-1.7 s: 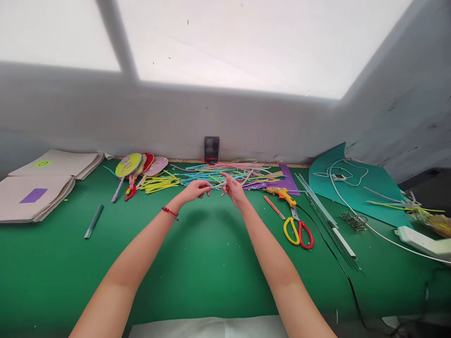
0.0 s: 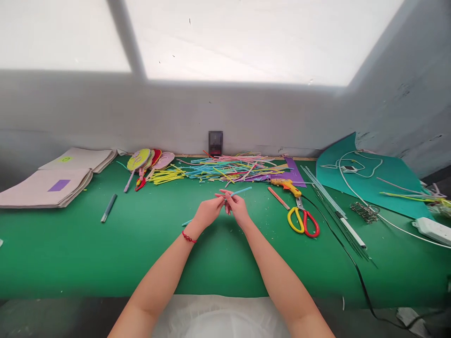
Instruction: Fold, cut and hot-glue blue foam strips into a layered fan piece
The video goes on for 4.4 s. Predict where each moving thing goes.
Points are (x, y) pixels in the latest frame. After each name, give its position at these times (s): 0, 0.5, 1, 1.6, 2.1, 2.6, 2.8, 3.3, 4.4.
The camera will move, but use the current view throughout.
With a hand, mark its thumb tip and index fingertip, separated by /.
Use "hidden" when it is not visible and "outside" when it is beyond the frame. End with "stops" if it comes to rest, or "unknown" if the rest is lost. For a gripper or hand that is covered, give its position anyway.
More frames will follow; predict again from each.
long light blue strip: (218, 202) (217, 202) (193, 194) (197, 198) (196, 199) (203, 196) (209, 197) (215, 202) (215, 194)
left hand: (223, 203)/(225, 209) (217, 200)/(218, 206) (197, 188)/(199, 193) (204, 191)/(205, 196) (204, 190)/(205, 196) (210, 194)/(210, 200) (212, 196)/(212, 201) (220, 203)/(218, 209) (211, 197)/(214, 203)
right hand: (226, 193)/(220, 193) (238, 187)/(231, 185) (195, 194)/(194, 198) (269, 179)/(266, 177) (219, 185)/(211, 184) (262, 178)/(261, 175) (238, 183)/(230, 184) (229, 189)/(222, 194) (252, 182)/(248, 189)

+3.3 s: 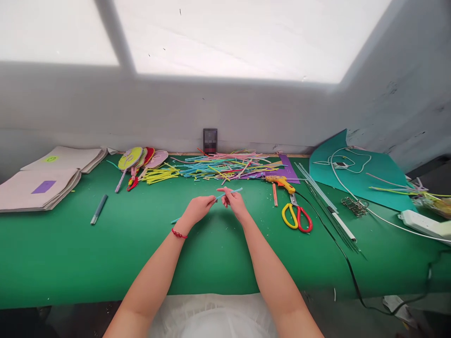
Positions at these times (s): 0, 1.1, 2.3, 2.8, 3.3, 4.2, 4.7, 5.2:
long light blue strip: (210, 201) (210, 192) (223, 194) (231, 187) (231, 186) (245, 183) (260, 188) (262, 186)
left hand: (215, 201)/(213, 208) (206, 196)/(209, 202) (212, 199)/(214, 206) (203, 194)/(207, 195) (205, 186)/(208, 187) (216, 197)/(216, 197) (216, 196)/(217, 197) (203, 186)/(201, 190)
right hand: (224, 188)/(217, 192) (247, 180)/(243, 187) (250, 179)/(246, 187) (242, 181)/(238, 182) (243, 181)/(239, 188) (228, 186)/(225, 191) (221, 190)/(216, 191) (223, 189)/(218, 191)

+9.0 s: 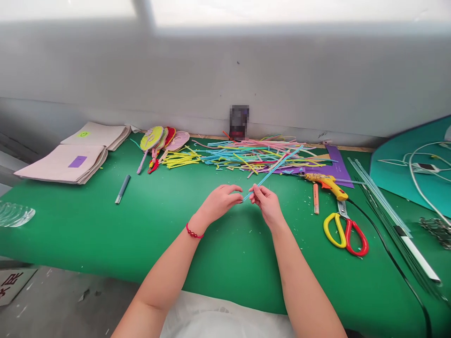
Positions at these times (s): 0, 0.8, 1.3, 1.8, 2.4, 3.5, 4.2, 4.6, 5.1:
long light blue strip: (275, 167) (254, 166) (248, 163) (244, 158) (248, 154) (241, 158) (235, 160) (235, 153) (246, 157)
left hand: (240, 200)/(241, 202) (220, 180)/(218, 187) (217, 177)/(219, 185) (225, 185)/(224, 193) (226, 187)/(224, 187) (223, 189)/(223, 190) (224, 189)/(223, 191) (225, 190)/(223, 186) (221, 184)/(223, 191)
right hand: (254, 186)/(250, 192) (226, 173)/(222, 178) (227, 172)/(224, 177) stops

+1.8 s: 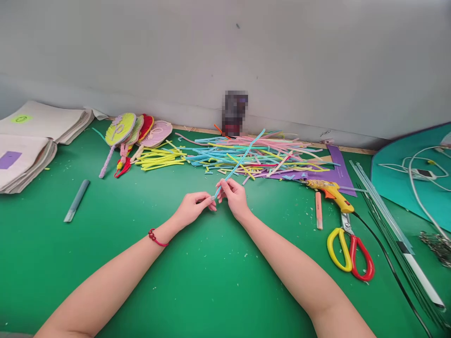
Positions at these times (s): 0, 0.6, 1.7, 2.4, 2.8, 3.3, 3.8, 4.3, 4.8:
long light blue strip: (240, 162) (246, 158) (236, 163) (229, 165) (229, 157) (243, 162) (235, 158) (233, 160) (248, 156)
left hand: (216, 198)/(214, 207) (216, 200)/(215, 197) (213, 203)/(213, 203) (214, 203)/(212, 204) (215, 204)/(213, 197) (210, 196)/(213, 204) (213, 199)/(213, 204) (216, 201)/(216, 207) (211, 194)/(213, 202)

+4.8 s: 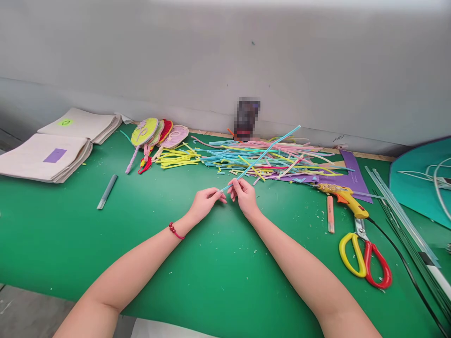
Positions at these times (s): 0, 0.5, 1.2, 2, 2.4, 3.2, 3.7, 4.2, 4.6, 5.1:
long light blue strip: (260, 157) (255, 161) (245, 182) (300, 183) (248, 168) (232, 160) (235, 161) (243, 165) stops
scissors with red and yellow handles: (364, 252) (364, 252) (375, 248) (416, 283) (329, 230) (256, 191) (258, 208) (256, 212) stops
left hand: (224, 191)/(225, 199) (221, 190)/(222, 197) (229, 201)/(227, 207) (270, 195)/(269, 204) (227, 182)/(228, 189) (207, 179)/(210, 188) (212, 180)/(214, 190) (220, 192)/(220, 202) stops
right hand: (233, 179)/(229, 186) (234, 179)/(230, 186) (350, 242)/(350, 250) (407, 293)/(395, 289) (317, 224)/(311, 240) (248, 198)/(253, 200) (252, 212)/(259, 223) (246, 221)/(258, 225) (245, 222)/(258, 226) (243, 224)/(261, 224)

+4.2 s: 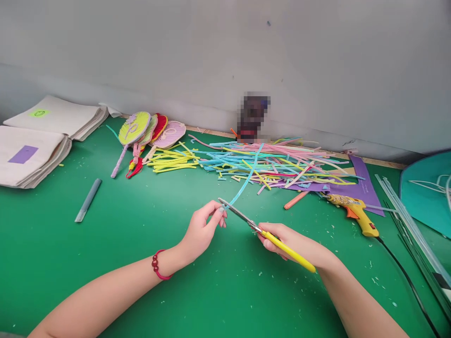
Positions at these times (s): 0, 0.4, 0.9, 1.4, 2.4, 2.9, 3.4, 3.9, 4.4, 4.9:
long light blue strip: (250, 175) (256, 179) (254, 176) (252, 178) (252, 178) (252, 178) (252, 178) (252, 178) (252, 178) (261, 174)
small folded blue strip piece: hidden hidden hidden (223, 211) (232, 229) (238, 227) (255, 208) (221, 214) stops
scissors with red and yellow handles: (266, 235) (264, 236) (262, 235) (261, 227) (274, 209) (274, 209) (288, 208) stops
left hand: (223, 208)/(223, 220) (226, 210)/(225, 221) (225, 209)/(223, 220) (227, 210)/(225, 221) (233, 229)/(232, 244) (233, 228)/(237, 233) (214, 202)/(215, 191) (211, 195)/(215, 197) (220, 213)/(222, 213) (221, 215)/(223, 213)
right hand: (254, 245)/(266, 246) (253, 246)/(266, 247) (250, 247)/(270, 245) (248, 237)/(269, 238) (236, 235)/(236, 232) (242, 227)/(244, 230) (257, 208)/(260, 212) (221, 216)/(221, 216) (225, 212)/(225, 214) (254, 191)/(245, 190)

